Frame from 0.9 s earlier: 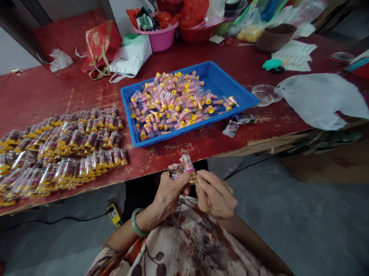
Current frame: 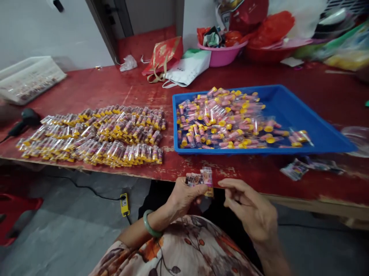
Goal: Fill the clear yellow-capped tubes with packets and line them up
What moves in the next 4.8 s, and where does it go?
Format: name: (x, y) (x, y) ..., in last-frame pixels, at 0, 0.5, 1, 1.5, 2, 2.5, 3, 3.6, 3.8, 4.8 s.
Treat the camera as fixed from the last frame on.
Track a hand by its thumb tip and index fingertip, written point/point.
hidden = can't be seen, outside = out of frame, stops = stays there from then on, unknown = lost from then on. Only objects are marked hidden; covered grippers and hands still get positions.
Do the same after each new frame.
stack of printed packets: (194, 180) (137, 168) (145, 171) (176, 166) (207, 167) (238, 175) (241, 180) (236, 174) (236, 175) (260, 189)
clear yellow-capped tube: (207, 182) (162, 144) (159, 154) stops
clear yellow-capped tube: hidden hidden hidden hidden (243, 181) (285, 198) (303, 226) (289, 210) (270, 202) (284, 201)
left hand: (212, 185)/(206, 191) (147, 164)/(151, 166) (151, 167)/(156, 167) (187, 168)/(184, 167) (221, 172)/(214, 170) (259, 184)/(245, 176) (259, 181)/(247, 179) (253, 180)/(246, 174) (252, 179)/(244, 173) (296, 212)/(276, 200)
right hand: (221, 194)/(220, 184) (155, 138)/(158, 134) (173, 122)/(175, 124) (201, 128)/(202, 126) (236, 179)/(236, 176) (276, 193)/(277, 190) (301, 227)/(308, 223) (278, 214)/(295, 216) (276, 214)/(293, 214) (280, 216)/(297, 213)

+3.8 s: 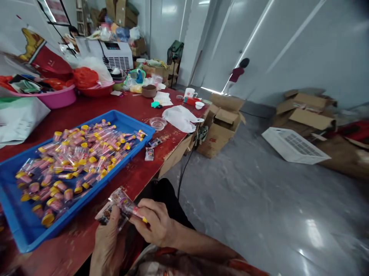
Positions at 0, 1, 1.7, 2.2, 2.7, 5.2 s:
stack of printed packets: (111, 211) (118, 213) (119, 217) (115, 215) (115, 216) (107, 209)
clear yellow-capped tube: (134, 210) (134, 205) (134, 205) (130, 204) (129, 202) (123, 198)
left hand: (121, 202)/(118, 200) (136, 210)/(135, 206) (141, 214)/(133, 206) (136, 211)/(128, 205) (134, 211)/(128, 205) (126, 202)/(119, 200)
right hand: (135, 219)/(136, 214) (138, 217)/(140, 207) (144, 221)/(136, 217) (136, 218)/(135, 218) (139, 218)/(135, 215) unknown

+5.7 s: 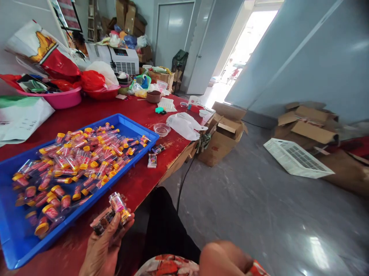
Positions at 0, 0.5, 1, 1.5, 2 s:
stack of printed packets: (103, 221) (103, 218) (66, 254) outside outside
clear yellow-capped tube: (120, 208) (120, 205) (87, 231) (67, 253) outside
left hand: (123, 213)/(116, 208) (121, 215)/(117, 210) (87, 242)/(93, 231) (65, 269)/(72, 252) outside

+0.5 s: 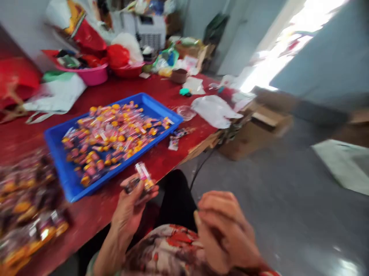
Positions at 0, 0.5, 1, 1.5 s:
stack of printed packets: (131, 183) (103, 203) (88, 220) (65, 244)
clear yellow-capped tube: (145, 176) (118, 190) (104, 202) (83, 224)
left hand: (146, 184)/(142, 180) (119, 198)/(122, 191) (104, 213)/(107, 203) (78, 238)/(90, 224)

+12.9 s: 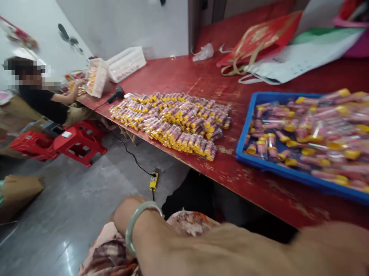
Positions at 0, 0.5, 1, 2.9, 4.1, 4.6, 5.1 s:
stack of printed packets: hidden outside (313, 231) (208, 162) (226, 171) (235, 174) (233, 176)
clear yellow-capped tube: hidden hidden hidden hidden (264, 196) (272, 205) (266, 203)

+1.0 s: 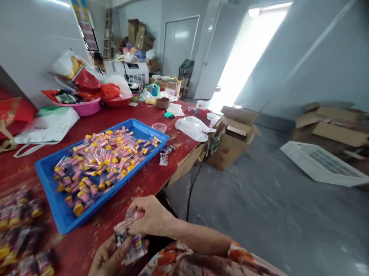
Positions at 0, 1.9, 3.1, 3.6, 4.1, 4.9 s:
stack of printed packets: (130, 238) outside outside outside outside outside
left hand: (132, 235)/(135, 224) outside (69, 270)/(69, 269) (71, 263)/(75, 265) (76, 262)/(79, 266) (69, 267)/(75, 264)
right hand: (127, 230)/(124, 219) outside (100, 263)/(96, 260) (108, 263)/(99, 263) (106, 267)/(99, 266) (103, 269)/(95, 269)

